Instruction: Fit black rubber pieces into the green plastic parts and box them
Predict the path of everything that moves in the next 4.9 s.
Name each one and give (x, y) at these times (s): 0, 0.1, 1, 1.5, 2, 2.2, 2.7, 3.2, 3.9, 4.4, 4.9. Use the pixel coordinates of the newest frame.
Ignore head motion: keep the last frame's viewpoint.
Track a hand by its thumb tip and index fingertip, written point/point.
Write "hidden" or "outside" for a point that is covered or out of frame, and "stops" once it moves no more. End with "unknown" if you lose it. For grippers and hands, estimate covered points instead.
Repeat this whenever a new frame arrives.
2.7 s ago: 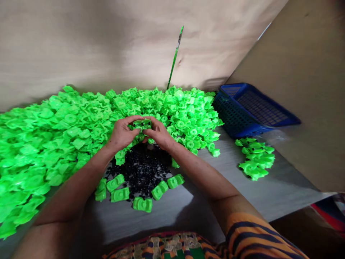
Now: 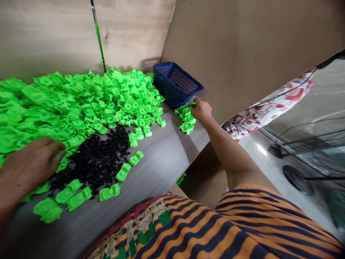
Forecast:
green plastic toy car body: (192, 106) (193, 107) (186, 109) (182, 110) stops
green plastic toy car body: hidden hidden (81, 150) (80, 141) (75, 125) (77, 112) (61, 101) (53, 105) (41, 104) (59, 106) (63, 111)
small black axle with wheels: hidden hidden hidden hidden (97, 126) (85, 118) (67, 113) (60, 118) (58, 118) (63, 110) (64, 110)
left hand: (64, 146)/(66, 151) (65, 146)/(67, 148) (75, 153)/(78, 153) (78, 143)/(82, 141) (77, 129)/(77, 125) (79, 118)/(81, 114) (58, 102)/(44, 89) (55, 109)/(59, 111) (42, 107)/(47, 102) (65, 114)/(62, 98) (60, 113)/(62, 98)
right hand: (195, 108)/(193, 102) (196, 109)/(195, 103) (159, 114)/(155, 111) (107, 142)/(106, 140) (95, 128)/(97, 128) (81, 114)/(87, 114) (56, 110)/(72, 111) (45, 118)/(67, 118) (50, 115)/(63, 115) (51, 104)/(65, 108) (62, 107)/(70, 109)

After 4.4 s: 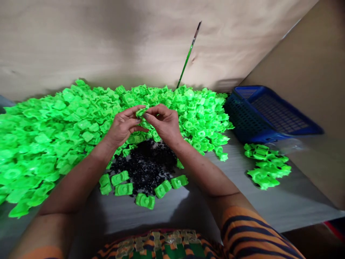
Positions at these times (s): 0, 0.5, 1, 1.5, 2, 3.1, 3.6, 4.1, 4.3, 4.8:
green plastic toy car body: (141, 114) (142, 117) (143, 120) (143, 120) (143, 121) (137, 118) (132, 113) (136, 116) stops
small black axle with wheels: (143, 117) (143, 117) (143, 114) (143, 114) (143, 115) (140, 113) (131, 108) (134, 110) stops
left hand: (143, 121)/(145, 108) (140, 119)/(145, 108) (142, 115)/(145, 109) (143, 115)/(146, 111) (144, 115)/(146, 110) (138, 111)/(140, 108) (138, 112)/(135, 103) (140, 115)/(138, 105) (139, 115)/(138, 103) (139, 115)/(139, 102)
right hand: (139, 112)/(144, 116) (142, 114)/(146, 117) (142, 113)/(146, 114) (142, 111)/(147, 116) (143, 114)/(147, 117) (146, 116)/(146, 120) (144, 152)/(142, 154) unknown

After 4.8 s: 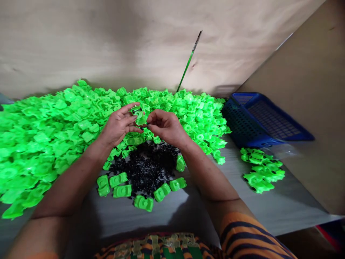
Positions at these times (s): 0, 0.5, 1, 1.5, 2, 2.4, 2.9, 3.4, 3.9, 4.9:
green plastic toy car body: (139, 116) (141, 117) (141, 117) (142, 117) (141, 116) (140, 115) (140, 116) (141, 117) (132, 108) (127, 114)
small black axle with wheels: (137, 111) (139, 112) (140, 112) (140, 112) (139, 111) (138, 111) (139, 111) (141, 111) (130, 102) (128, 108)
small black axle with wheels: (144, 126) (145, 124) (144, 123) (143, 124) (144, 122) (143, 121) (143, 122) (141, 127) (132, 117) (127, 121)
left hand: (140, 116)/(141, 104) (144, 121)/(146, 107) (141, 125)/(144, 107) (145, 124)/(145, 107) (144, 123)/(143, 104) (145, 122)/(142, 104) (143, 123)/(141, 102) (143, 122)/(143, 99) (136, 107)/(132, 94) (136, 110)/(131, 104)
right hand: (145, 126)/(148, 125) (145, 123)/(147, 123) (146, 123)/(147, 124) (146, 123)/(147, 122) (142, 121)/(145, 122) (142, 120)/(145, 118) (141, 120)/(147, 123) (143, 121)/(148, 126) (145, 127)/(146, 129) (138, 147)/(138, 148)

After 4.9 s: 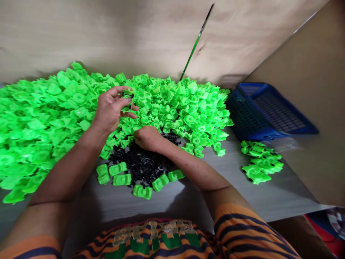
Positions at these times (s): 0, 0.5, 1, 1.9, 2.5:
green plastic toy car body: (127, 101) (133, 113) (143, 121) (149, 113) (229, 138)
left hand: (136, 96)/(131, 90) (142, 114)/(140, 111) (152, 125)/(145, 123) (152, 124)/(152, 101) (148, 148)/(148, 147)
right hand: (138, 137)/(138, 138) (156, 124)/(157, 126) (155, 113)/(157, 116) (148, 113)/(145, 107) (223, 134)/(226, 135)

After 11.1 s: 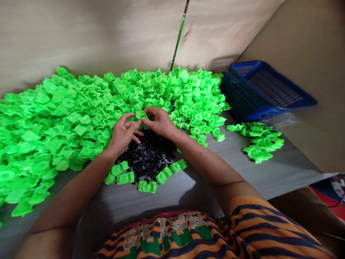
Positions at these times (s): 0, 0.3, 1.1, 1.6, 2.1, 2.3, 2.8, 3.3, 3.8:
green plastic toy car body: (141, 116) (138, 116) (134, 102) (137, 105) (139, 100) stops
small black axle with wheels: hidden hidden hidden (150, 104) (142, 94) (140, 91) (140, 95) stops
left hand: (144, 120)/(137, 116) (142, 112)/(137, 114) (141, 104)/(132, 98) (141, 107)/(136, 95) (141, 103)/(139, 90) (139, 101)/(139, 85) (140, 103)/(140, 88) (141, 100)/(140, 89) (140, 88)/(137, 88)
right hand: (140, 120)/(141, 118) (133, 116)/(131, 112) (153, 127)/(148, 127) (147, 106)/(148, 106) (138, 94)/(140, 94) (139, 90)/(138, 90) (141, 94)/(140, 95) stops

